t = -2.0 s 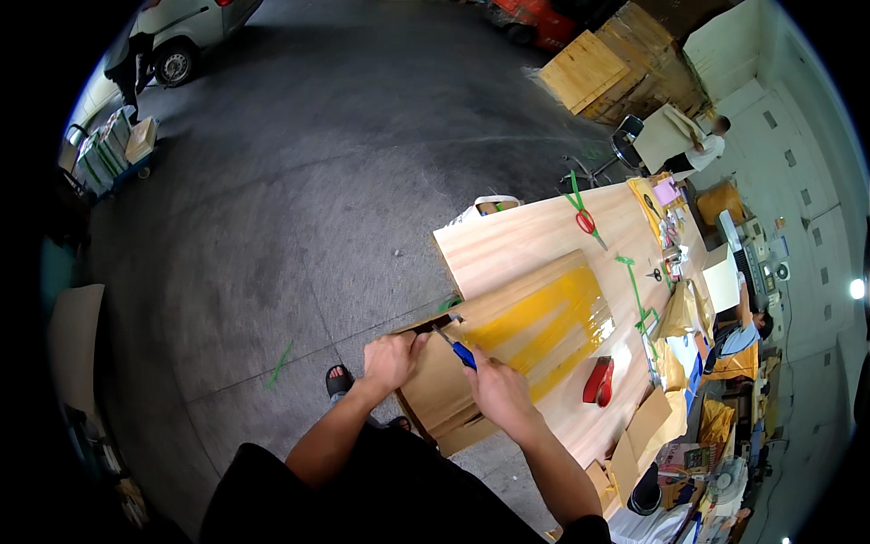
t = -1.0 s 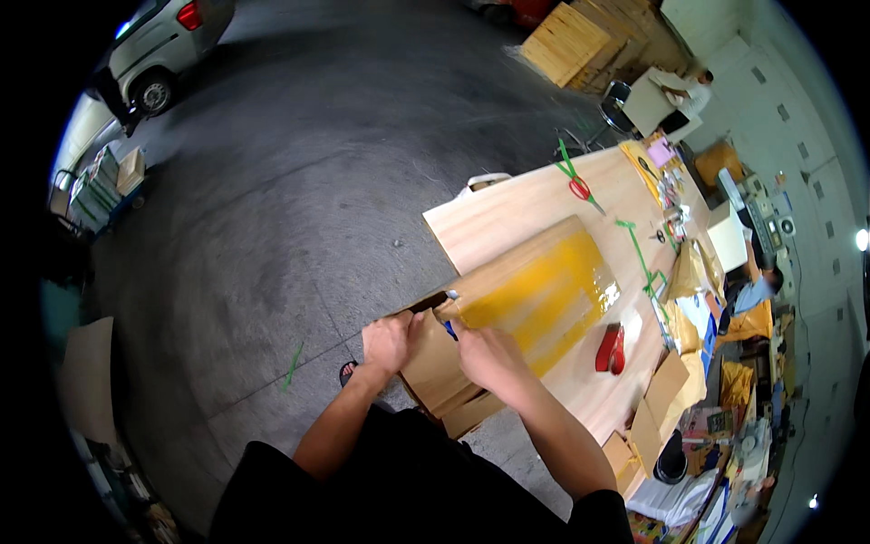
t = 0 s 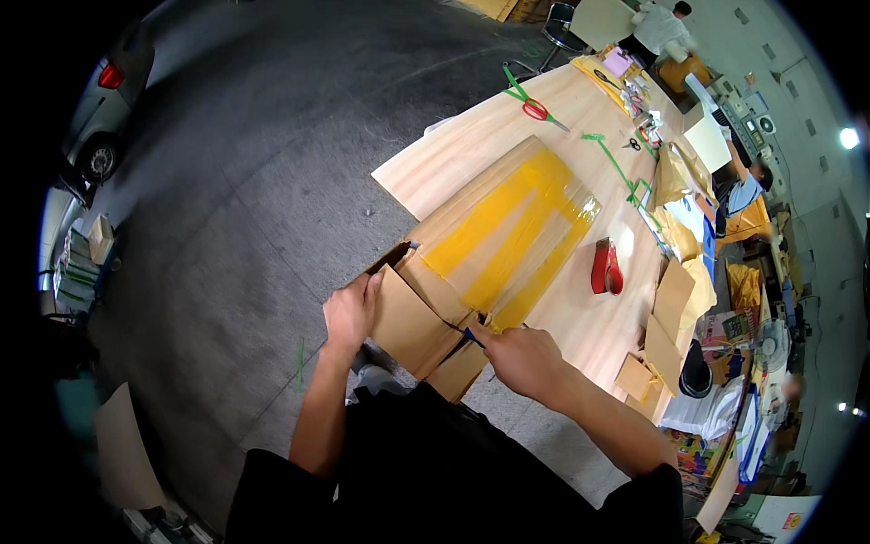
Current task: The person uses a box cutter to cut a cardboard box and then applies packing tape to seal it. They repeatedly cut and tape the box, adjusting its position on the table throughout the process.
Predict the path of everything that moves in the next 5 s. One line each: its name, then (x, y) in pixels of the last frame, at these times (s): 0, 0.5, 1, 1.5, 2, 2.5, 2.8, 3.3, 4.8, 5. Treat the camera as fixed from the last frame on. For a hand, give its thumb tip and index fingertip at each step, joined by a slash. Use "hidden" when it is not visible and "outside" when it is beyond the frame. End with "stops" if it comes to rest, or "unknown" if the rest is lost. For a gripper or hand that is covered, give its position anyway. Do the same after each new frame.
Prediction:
blue box cutter: (470, 336) (481, 340) (489, 348) (565, 374) (572, 447) (583, 441) (580, 391) (461, 327) (499, 359) (512, 356)
medium cardboard piece: (412, 324) (406, 327) (392, 308) (381, 378) (591, 387) (661, 349) stops
small cardboard piece: hidden hidden hidden (428, 329) (428, 329) (428, 329) (428, 329) (427, 329) (415, 337) (416, 350)
left hand: (377, 278)/(367, 291) (374, 286)/(359, 298) (329, 263)/(321, 271) (359, 335)/(375, 310) (599, 371)/(602, 352) (599, 415)/(597, 401) (392, 333)/(391, 324) (417, 317)/(414, 325) (413, 327)/(403, 345) (413, 346)/(404, 362)
right hand: (500, 353)/(482, 322) (508, 353)/(493, 335) (510, 361)/(495, 338) (555, 387)/(549, 384) (566, 454)/(558, 459) (577, 450)/(572, 452) (574, 407)/(571, 409) (476, 341)/(473, 313) (519, 368)/(508, 352) (531, 368)/(517, 350)

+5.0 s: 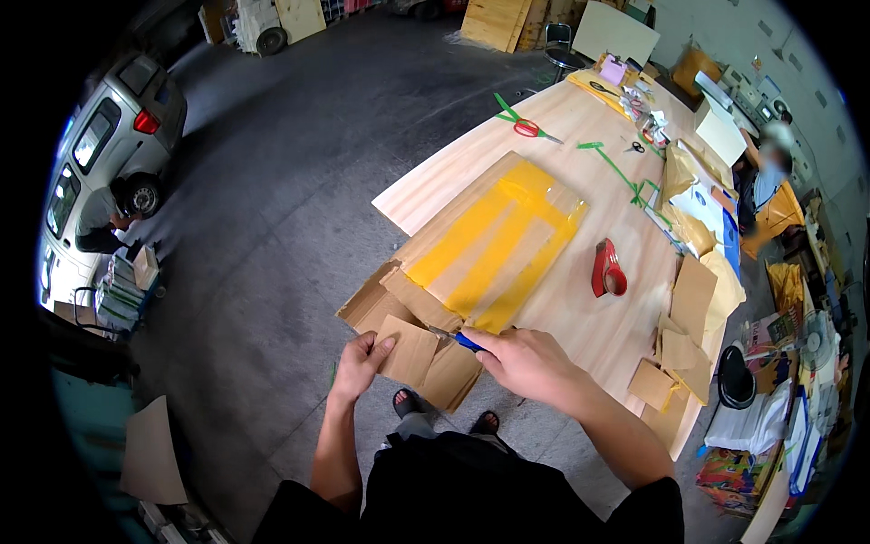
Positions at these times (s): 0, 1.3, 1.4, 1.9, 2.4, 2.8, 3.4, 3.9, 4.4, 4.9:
blue box cutter: (466, 341) (473, 364) (468, 361) (479, 379) (488, 386) (483, 389) (481, 394) (519, 412) (555, 391) (569, 479)
small cardboard piece: (406, 351) (678, 352) (678, 352) (678, 352) (678, 352) (678, 352) (678, 352) (678, 352) (678, 352) hidden
creased cardboard piece: (450, 377) (447, 384) (447, 384) (446, 386) (452, 384) (457, 381) (460, 385) (445, 399) (528, 419) (674, 348)
left hand: (392, 339)/(386, 356) (432, 375)/(417, 385) (430, 374)/(416, 382) (432, 378)/(418, 386) (431, 379)/(417, 389) (429, 378)/(413, 387) (419, 376)/(403, 383) (411, 383)/(398, 382) (495, 399)/(490, 382) (650, 345)/(642, 341)
right hand: (486, 353)/(473, 336) (483, 381)/(488, 366) (479, 378)/(484, 364) (489, 394)/(494, 381) (498, 404)/(504, 392) (487, 404)/(493, 393) (488, 407)/(490, 398) (519, 425)/(525, 420) (547, 407)/(548, 409) (560, 485)/(565, 485)

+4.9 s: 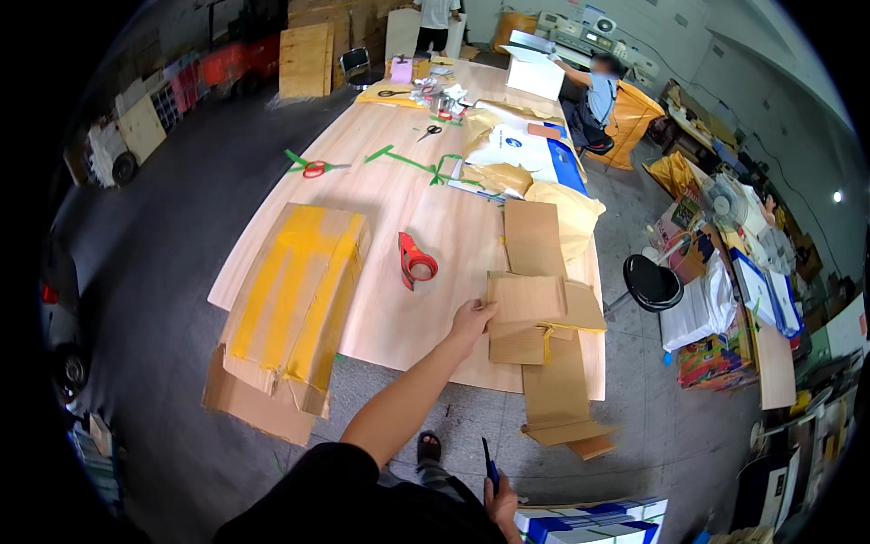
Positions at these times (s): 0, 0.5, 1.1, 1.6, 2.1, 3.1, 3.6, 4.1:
blue box cutter: (491, 469) (448, 441) (251, 383) (246, 379) (247, 379) (244, 377) (263, 383) (271, 385)
left hand: (487, 310)/(482, 309) (308, 438)/(309, 435) (226, 379)/(223, 385) (222, 382)/(217, 389) (221, 382)/(216, 390) (218, 380)/(214, 388) (219, 378)/(217, 385) (219, 375)/(218, 380)
right hand: (484, 479)/(492, 477) (450, 455)/(458, 450) (252, 395)/(260, 385) (248, 389)/(252, 367) (249, 389)/(250, 365) (250, 389)/(251, 364) (269, 393)/(274, 378) (277, 397)/(284, 386)

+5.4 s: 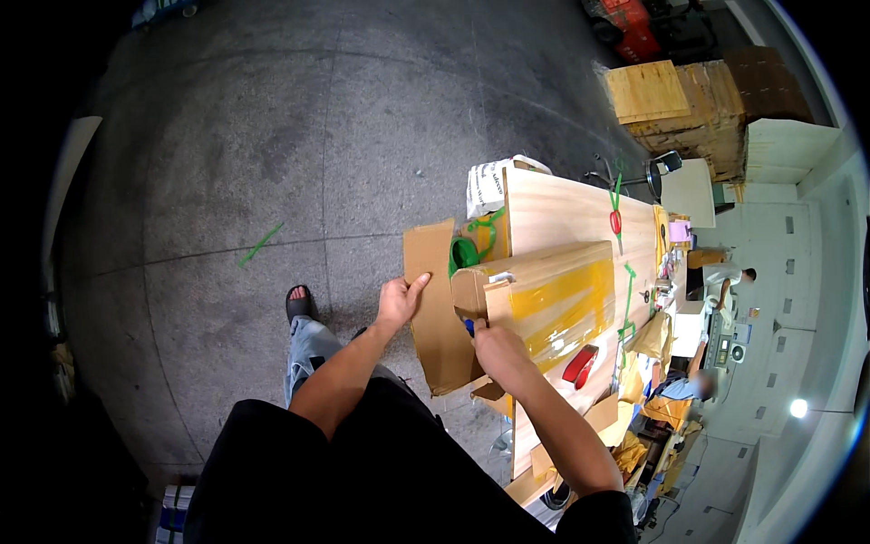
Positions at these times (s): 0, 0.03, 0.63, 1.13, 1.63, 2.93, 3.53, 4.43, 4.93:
blue box cutter: (469, 326) (468, 325) (473, 357) (423, 404) (434, 490) (353, 451) (368, 343) (395, 310) (373, 330)
cardboard box with yellow tape: (544, 310) (543, 311) (542, 307) (546, 306) (546, 306) (546, 309) (527, 301) (508, 332) (548, 291)
long cardboard strip: (438, 307) (438, 308) (432, 300) (370, 240) (579, 421) (609, 458) hidden hidden hidden
left hand: (428, 277)/(422, 287) (428, 276)/(421, 287) (426, 266)/(419, 274) (362, 221)/(360, 228) (527, 387)/(520, 394) (543, 332)/(569, 322) (550, 302)/(562, 313) (464, 285)/(470, 303) (489, 219)/(511, 254)
right hand: (475, 337)/(482, 333) (473, 334)/(480, 331) (476, 375)/(485, 368) (431, 419)/(438, 406) (444, 479)/(433, 480) (359, 453)/(339, 444) (366, 345)/(359, 338) (390, 309)/(379, 302) (370, 328)/(359, 318)

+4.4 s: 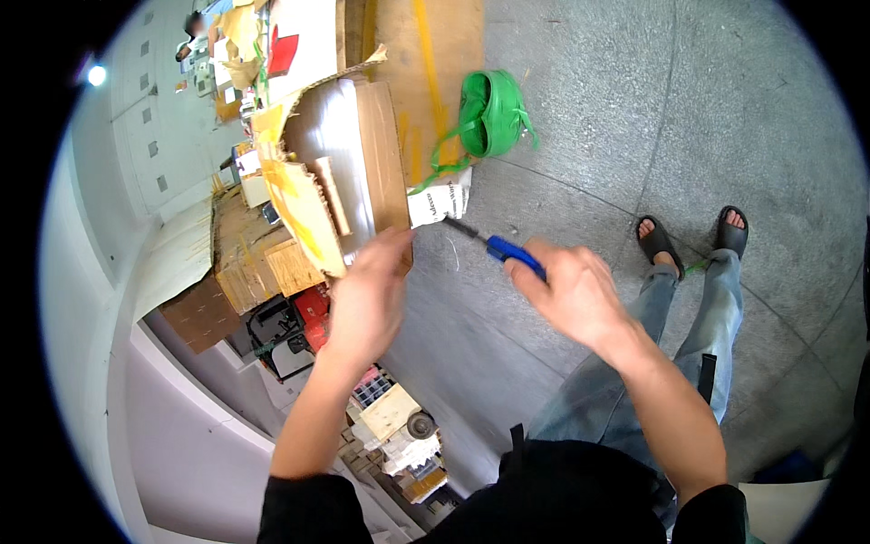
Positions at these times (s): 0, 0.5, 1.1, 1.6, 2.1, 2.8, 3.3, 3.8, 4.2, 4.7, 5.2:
blue box cutter: (511, 253) (559, 247) (400, 277) (378, 268) (378, 256) (373, 258) (380, 257) (500, 305) (419, 291) (350, 289) (352, 286)
cardboard box with yellow tape: (326, 177) (313, 186) (298, 214) (303, 208) (303, 214) (312, 207) (331, 196) (326, 194) (323, 201) (322, 191) (326, 192)
left hand: (386, 279)/(383, 236) (392, 275)/(364, 233) (315, 279)/(272, 249) (316, 286)/(301, 240) (318, 279)/(299, 242) (300, 242)/(288, 215) (301, 214)/(283, 192) (315, 234)/(284, 209) (314, 288)/(310, 264) (291, 293)/(298, 283) (291, 286)/(291, 259)
right hand: (515, 266)/(535, 272) (558, 267)/(579, 269) (408, 286)/(430, 280) (399, 276)/(401, 265) (394, 265)/(397, 256) (385, 265)/(392, 249) (394, 261)/(397, 248) (496, 322)/(514, 318) (431, 313)/(441, 301) (361, 303)/(369, 298) (355, 293)/(363, 295)

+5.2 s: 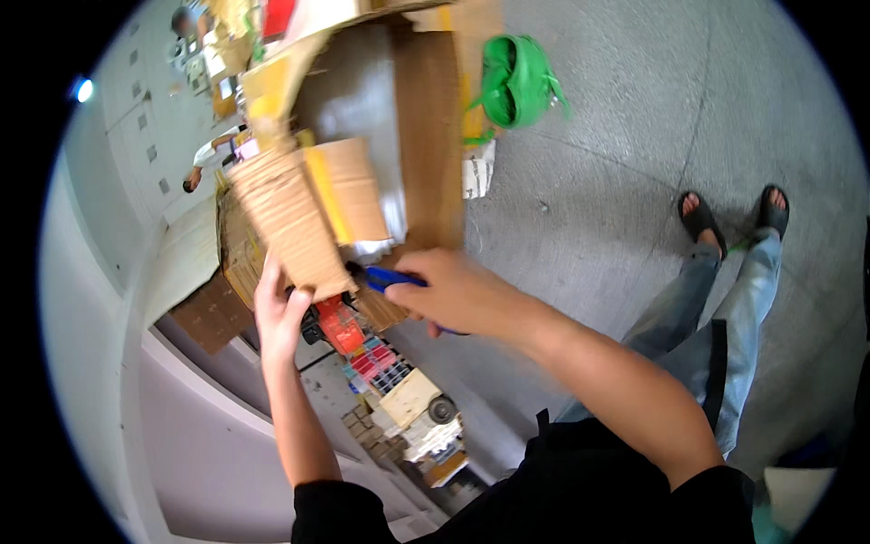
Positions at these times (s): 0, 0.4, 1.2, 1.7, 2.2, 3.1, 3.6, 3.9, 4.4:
blue box cutter: (389, 280) (447, 308) (444, 281) (448, 280) (593, 279) (649, 285) (392, 93) stops
cardboard box with yellow tape: (347, 156) (349, 144) (336, 145) (326, 137) (322, 142) (270, 223) (271, 241) (274, 257) (284, 256)
left hand: (305, 284)/(302, 247) (315, 190)/(283, 169) (324, 180)/(291, 164) (325, 178)/(290, 163) (326, 180)/(293, 167) (345, 322)/(318, 297) (296, 308)/(322, 296) (290, 295)/(316, 297) (293, 296)/(316, 301)
right hand: (394, 290)/(403, 291) (408, 283)/(419, 286) (427, 270)/(444, 282) (431, 289)/(444, 280) (584, 296)/(590, 273) (641, 321)/(655, 257) (431, 151)/(407, 98) (417, 126)/(413, 92) (413, 124)/(415, 96)

